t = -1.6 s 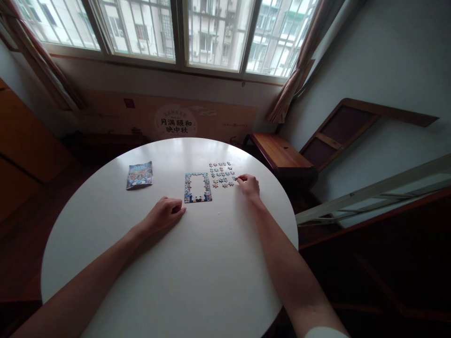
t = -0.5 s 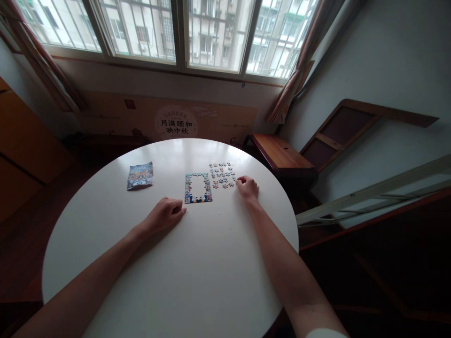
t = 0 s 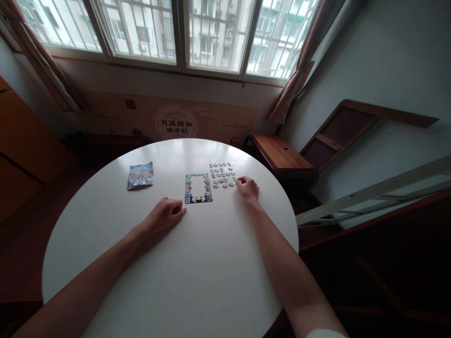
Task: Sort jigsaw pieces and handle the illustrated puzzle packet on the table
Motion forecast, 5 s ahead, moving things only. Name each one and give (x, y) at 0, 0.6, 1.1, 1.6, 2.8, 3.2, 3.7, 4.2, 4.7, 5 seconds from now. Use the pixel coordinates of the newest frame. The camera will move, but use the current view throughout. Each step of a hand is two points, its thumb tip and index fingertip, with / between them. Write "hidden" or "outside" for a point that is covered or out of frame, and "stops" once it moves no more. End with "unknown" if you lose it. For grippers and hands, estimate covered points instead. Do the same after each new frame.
illustrated puzzle packet: (140, 176) (140, 176) (140, 176) (140, 176) (140, 176) (141, 175) (138, 176) (161, 173) (222, 222) (222, 221)
small jigsaw piece: (237, 180) (237, 180) (234, 179) (227, 179) stops
left hand: (185, 209)/(175, 215) (184, 209)/(174, 215) (185, 209)/(174, 215) (185, 209)/(174, 216) (158, 186)/(157, 177) (139, 186)/(140, 174) (137, 187)/(134, 173) (160, 189)/(166, 178) (225, 240)/(229, 219) (233, 220)/(235, 204)
right hand: (239, 182)/(236, 182) (240, 180)/(238, 180) (236, 179)/(236, 179) (228, 179)/(227, 179) stops

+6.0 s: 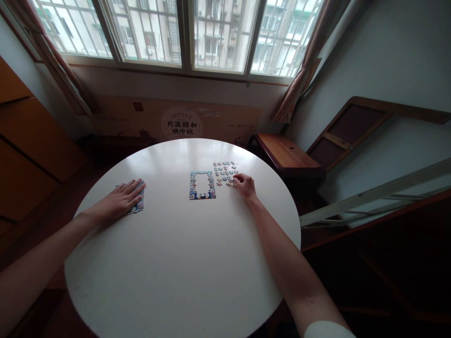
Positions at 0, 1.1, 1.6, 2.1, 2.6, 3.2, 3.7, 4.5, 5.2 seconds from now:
illustrated puzzle packet: (131, 197) (171, 220) (163, 197) (154, 195) (194, 215) (152, 202) (150, 195) (153, 205) (116, 189)
left hand: (138, 199)/(146, 190) (176, 243)/(184, 209) (161, 197)/(168, 199) (149, 191)/(156, 192) (193, 232)/(209, 219) (154, 218)/(167, 209) (147, 196)/(156, 199) (154, 217)/(163, 204) (127, 199)/(129, 189)

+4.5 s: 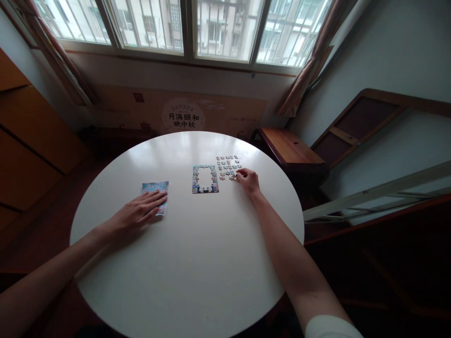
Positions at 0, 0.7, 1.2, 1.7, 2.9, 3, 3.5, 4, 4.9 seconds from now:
illustrated puzzle packet: (155, 198) (118, 181) (169, 197) (122, 181) (132, 175) (142, 176) (146, 177) (128, 160) (134, 183)
left hand: (157, 210)/(166, 197) (130, 192)/(131, 182) (165, 214)/(181, 202) (124, 195)/(134, 184) (122, 176)/(132, 170) (129, 177)/(140, 170) (132, 178)/(145, 172) (125, 173)/(132, 168) (147, 184)/(147, 174)

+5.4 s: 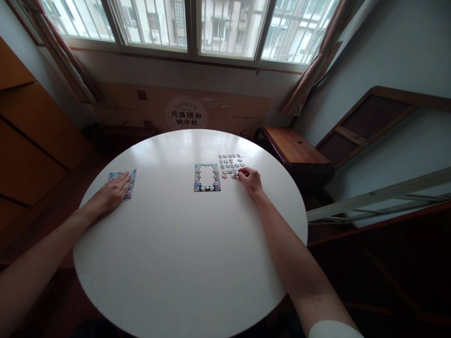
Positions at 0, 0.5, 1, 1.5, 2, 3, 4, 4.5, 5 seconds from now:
illustrated puzzle packet: (123, 184) (170, 207) (141, 188) (172, 205) (227, 217) hidden (127, 176) (125, 177) (146, 173)
left hand: (129, 185)/(129, 176) (175, 214)/(182, 198) (148, 192)/(150, 180) (179, 212)/(183, 196) (234, 235)/(242, 215) unknown

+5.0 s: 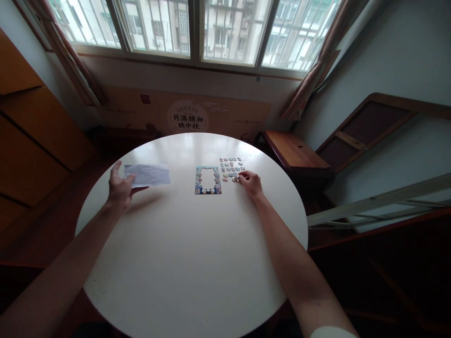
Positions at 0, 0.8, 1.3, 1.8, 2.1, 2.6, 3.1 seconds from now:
illustrated puzzle packet: (147, 175) (153, 183) (153, 185) (157, 186) (156, 186) (150, 173) (149, 173)
left hand: (137, 174)/(121, 161) (148, 180)/(142, 174) (147, 183)/(139, 172) (148, 189)/(154, 186) (148, 187)/(152, 184) (142, 176)/(135, 167) (157, 187)/(155, 182)

